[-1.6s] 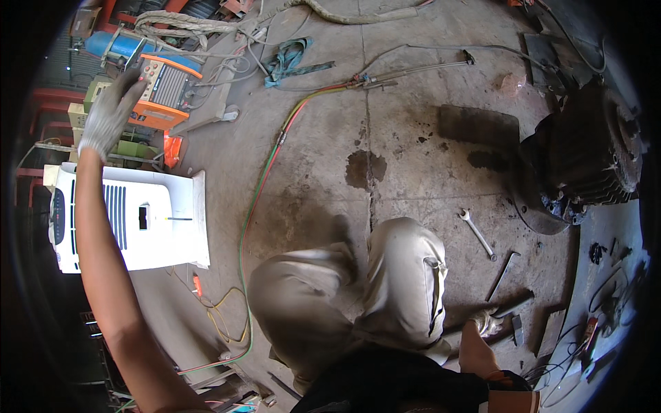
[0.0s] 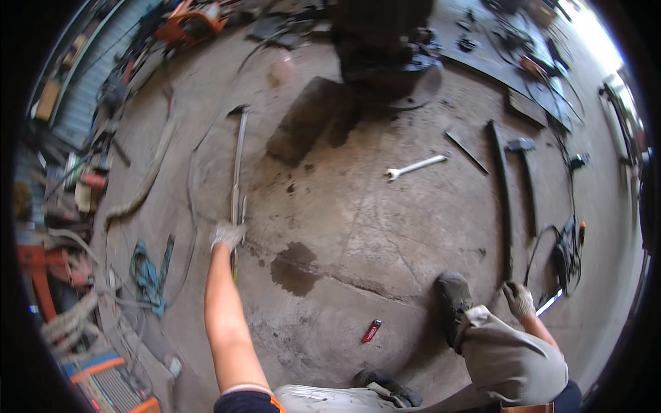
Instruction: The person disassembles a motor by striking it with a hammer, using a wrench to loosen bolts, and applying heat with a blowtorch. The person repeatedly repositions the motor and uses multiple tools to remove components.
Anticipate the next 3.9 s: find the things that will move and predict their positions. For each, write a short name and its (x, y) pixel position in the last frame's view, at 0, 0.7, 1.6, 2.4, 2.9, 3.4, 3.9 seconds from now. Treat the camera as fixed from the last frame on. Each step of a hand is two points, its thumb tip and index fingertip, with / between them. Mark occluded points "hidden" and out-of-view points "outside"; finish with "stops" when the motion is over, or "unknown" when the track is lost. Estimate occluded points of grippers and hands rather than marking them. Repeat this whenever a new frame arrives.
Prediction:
long metal gas cutting torch: (238, 181) (311, 189) (481, 195) (491, 163) (482, 169) (492, 179) (507, 165)
left hand: (244, 227)/(230, 230) (309, 303)/(296, 291) (438, 274)/(426, 269) (462, 247)/(441, 251) (449, 258)/(444, 243) (442, 263)/(442, 257) (442, 259)/(440, 248)
right hand: (506, 289)/(509, 285) (463, 276)/(459, 260) (484, 244)/(474, 233) (487, 222)/(480, 194) (488, 223)/(480, 195) (491, 226)/(483, 198) (498, 219)/(489, 192)

